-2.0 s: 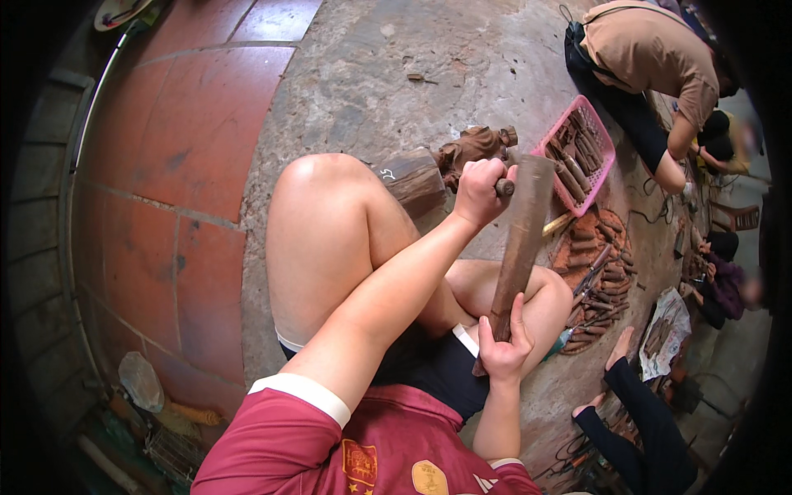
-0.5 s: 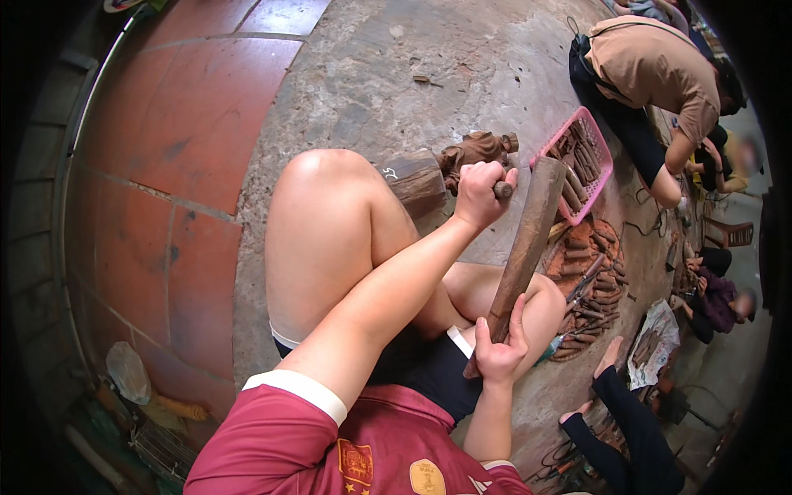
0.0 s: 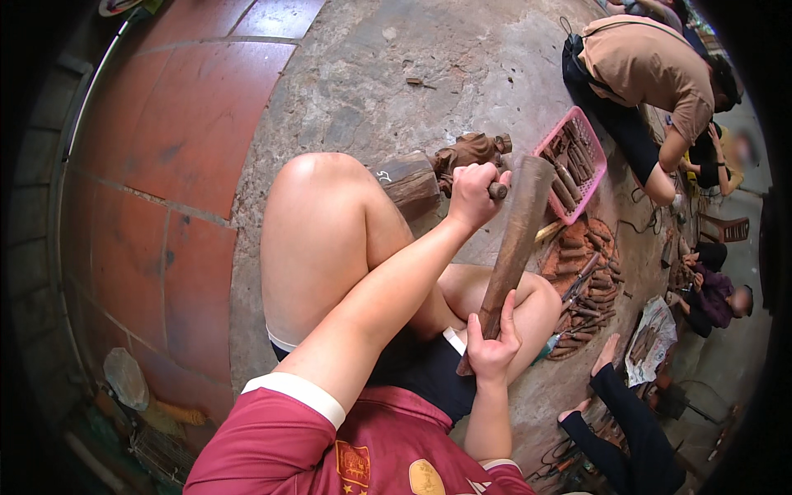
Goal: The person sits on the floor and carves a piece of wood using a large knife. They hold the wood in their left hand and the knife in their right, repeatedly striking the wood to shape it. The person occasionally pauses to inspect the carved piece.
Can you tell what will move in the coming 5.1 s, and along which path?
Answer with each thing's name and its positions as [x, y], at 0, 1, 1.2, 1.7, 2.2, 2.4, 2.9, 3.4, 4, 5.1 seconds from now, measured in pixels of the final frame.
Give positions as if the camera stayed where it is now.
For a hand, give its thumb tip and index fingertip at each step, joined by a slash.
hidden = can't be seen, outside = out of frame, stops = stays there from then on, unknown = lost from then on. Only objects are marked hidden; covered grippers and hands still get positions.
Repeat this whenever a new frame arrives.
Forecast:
long wooden mallet: [515, 247] [511, 248] [502, 244] [521, 261] [516, 259] [513, 258] [513, 257] [518, 259] [516, 260] [512, 267]
wooden-handled chisel: [495, 189] [492, 184] [488, 183] [507, 200] [505, 197] [502, 195] [497, 188] [501, 187] [503, 196] [501, 195]
left hand: [506, 178]/[493, 184] [504, 179]/[490, 180] [507, 180]/[494, 178] [515, 198]/[506, 191] [512, 196]/[504, 188] [509, 192]/[499, 185] [505, 177]/[494, 181] [507, 176]/[497, 179] stops
right hand: [475, 317]/[511, 286] [478, 314]/[515, 283] [479, 315]/[516, 282] [483, 329]/[522, 298] [480, 328]/[519, 296] [481, 328]/[518, 296] [481, 324]/[518, 293] [482, 325]/[520, 295] [477, 325]/[514, 296] [476, 332]/[513, 303]

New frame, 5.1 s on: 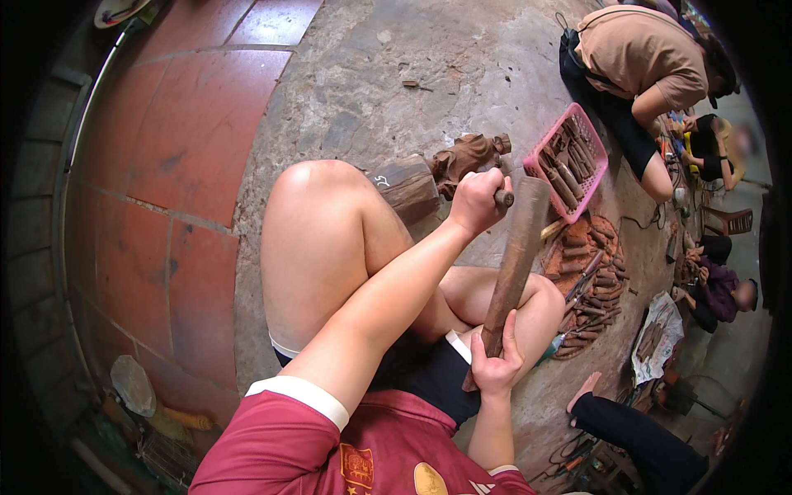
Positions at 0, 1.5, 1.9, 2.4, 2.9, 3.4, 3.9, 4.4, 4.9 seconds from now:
long wooden mallet: [514, 269] [517, 258] [522, 254] [533, 258] [508, 248] [521, 258] [505, 254] [501, 249] [528, 257]
wooden-handled chisel: [501, 197] [488, 185] stops
left hand: [511, 182]/[499, 187] [499, 168]/[485, 178] [514, 175]/[493, 181] [519, 181]/[495, 189] [506, 181]/[491, 184] [501, 176]/[491, 183] stops
right hand: [478, 335]/[515, 306] [473, 324]/[508, 295] [485, 325]/[522, 295] [487, 326]/[526, 298] [479, 319]/[513, 288] [483, 327]/[519, 297] [481, 322]/[514, 291] [476, 318]/[508, 289] [487, 325]/[522, 297]

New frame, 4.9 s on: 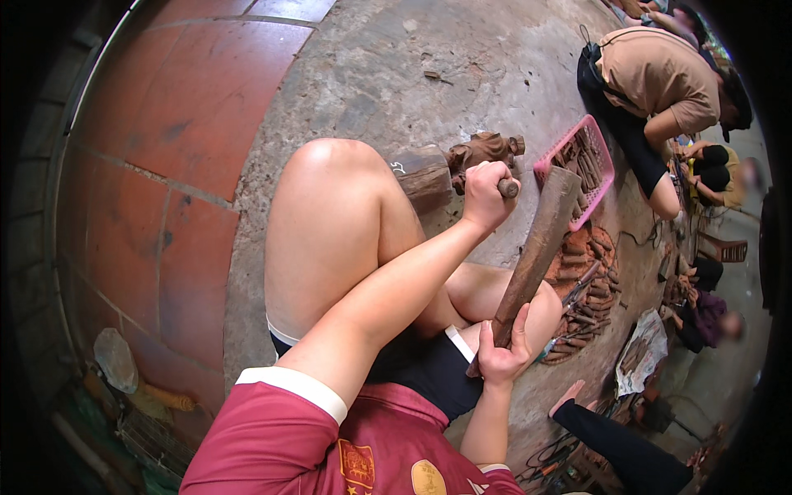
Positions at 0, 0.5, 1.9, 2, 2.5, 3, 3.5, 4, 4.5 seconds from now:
long wooden mallet: [535, 259] [556, 267] [531, 264] [541, 266] [506, 251] [539, 263] [540, 267] [544, 252] [512, 253]
wooden-handled chisel: [506, 187] [508, 191] [511, 194] [510, 193] [500, 188] [513, 192] [518, 197] [460, 130] [467, 136]
left hand: [513, 179]/[503, 183] [514, 181]/[505, 187] [518, 184]/[508, 189] [517, 187]/[510, 189] [511, 186]/[504, 187] [519, 189]/[510, 191] [524, 190]/[513, 187] [482, 132]/[467, 144] [492, 143]/[473, 154]
right hand: [487, 323]/[526, 298] [489, 322]/[532, 305] [484, 327]/[524, 304] [483, 327]/[526, 308] [476, 318]/[511, 292] [487, 326]/[529, 304] [489, 334]/[530, 310] [490, 305]/[535, 286] [471, 306]/[512, 283]

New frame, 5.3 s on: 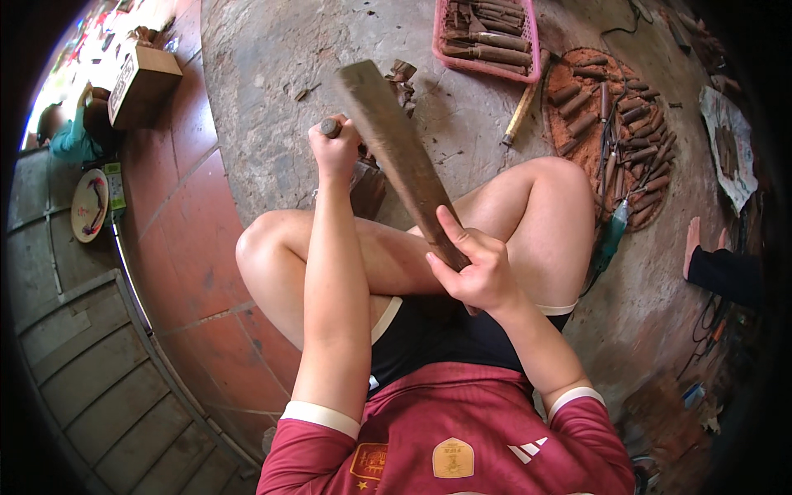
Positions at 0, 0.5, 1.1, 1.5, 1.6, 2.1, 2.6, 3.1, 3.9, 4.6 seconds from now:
long wooden mallet: [408, 173] [357, 170] [351, 190] [349, 195] [345, 196] [320, 199] [333, 176] [348, 178] [346, 181] [348, 174]
wooden-handled chisel: [330, 129] [334, 139] [337, 150] [321, 144] [322, 142] [320, 140] [324, 137] [326, 136] [330, 135] [337, 141]
left hand: [353, 120]/[355, 129] [358, 133]/[355, 145] [347, 147]/[346, 157] [345, 140]/[346, 152] [343, 138]/[344, 150] [343, 134]/[340, 148] [348, 134]/[346, 146] [351, 135]/[347, 148] [351, 133]/[350, 144] [355, 132]/[353, 145]
right hand: [436, 253]/[442, 202] [408, 254]/[394, 209] [404, 271]/[382, 232] [401, 272]/[381, 232] [396, 276]/[374, 238] [386, 285]/[366, 243] [396, 266]/[377, 219] [397, 263]/[377, 215] [390, 263]/[368, 216] [401, 254]/[381, 211]

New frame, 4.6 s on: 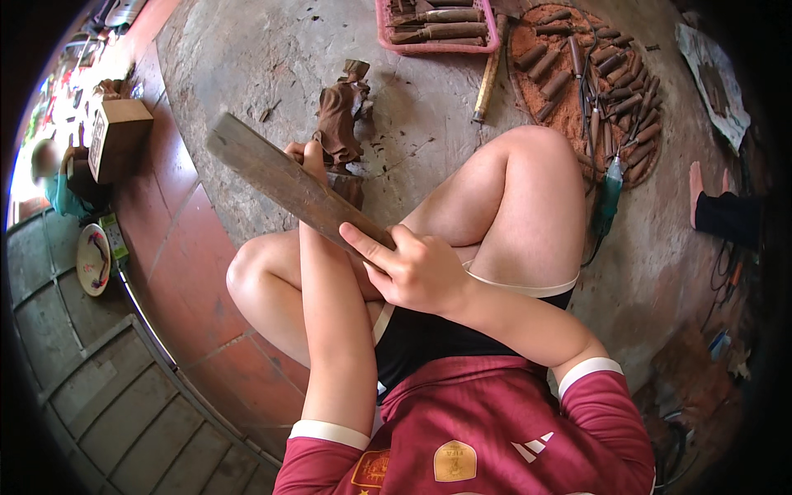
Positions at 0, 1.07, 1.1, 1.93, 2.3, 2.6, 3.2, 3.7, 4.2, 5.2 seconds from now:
long wooden mallet: [303, 196] [380, 146] [389, 145] [412, 158] [419, 155] [420, 157] [418, 159] [421, 162] [411, 165] [356, 145]
wooden-handled chisel: [297, 158] [304, 155] [300, 157] [282, 158] [267, 126] [276, 111] [286, 129] [285, 123] [286, 134] [317, 122]
left hand: [313, 145]/[314, 158] [314, 130]/[321, 146] [306, 130]/[315, 147] [258, 128]/[267, 138] [276, 97]/[276, 115] [290, 104]/[288, 103] [307, 116]/[299, 122] [301, 115]/[293, 118] [303, 122]/[293, 126] [333, 110]/[337, 96]
right hand: [377, 262]/[342, 227] [421, 236]/[417, 172] [427, 234]/[426, 168] [440, 222]/[439, 169] [443, 217]/[443, 164] [442, 218]/[443, 166] [444, 221]/[442, 168] [446, 222]/[444, 170] [442, 228]/[438, 174] [407, 209]/[382, 155]

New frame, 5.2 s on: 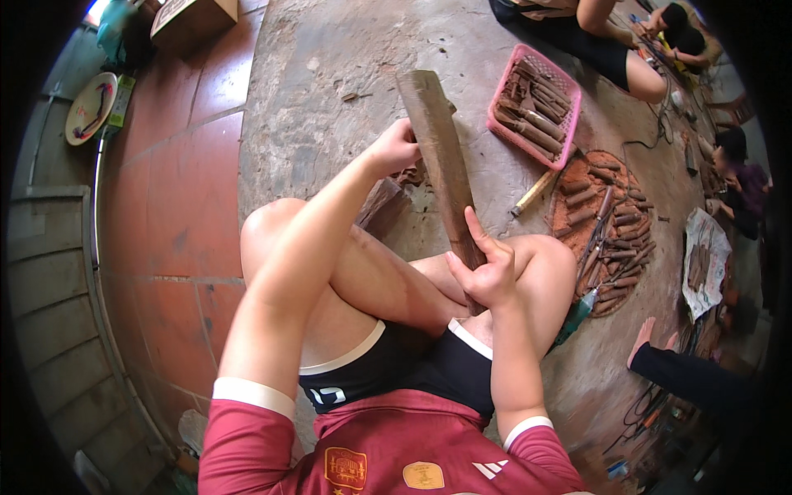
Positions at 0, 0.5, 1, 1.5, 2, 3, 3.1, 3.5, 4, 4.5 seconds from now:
long wooden mallet: [448, 183] [458, 185] [481, 198] [494, 213] [481, 221] [477, 224] [494, 228] [482, 229] [476, 223] [494, 226]
wooden-handled chisel: [410, 139] [426, 145] [463, 174] [470, 174] [456, 174] [451, 170] [465, 175] [460, 175] [453, 173] [454, 165]
left hand: [439, 142]/[447, 133] [446, 158]/[447, 149] [473, 169]/[462, 172] [476, 167]/[465, 168] [468, 167]/[458, 169] [464, 163]/[454, 168] [467, 165]/[458, 170] [473, 170]/[462, 170] [460, 164]/[452, 169] [458, 157]/[448, 162]
right hand: [452, 254]/[468, 205] [461, 255]/[478, 209] [472, 273]/[494, 229] [472, 284]/[497, 244] [468, 292]/[489, 252] [471, 295]/[492, 255] [473, 298]/[497, 259] [464, 301]/[492, 264] [466, 294]/[490, 255] [467, 293]/[494, 254]

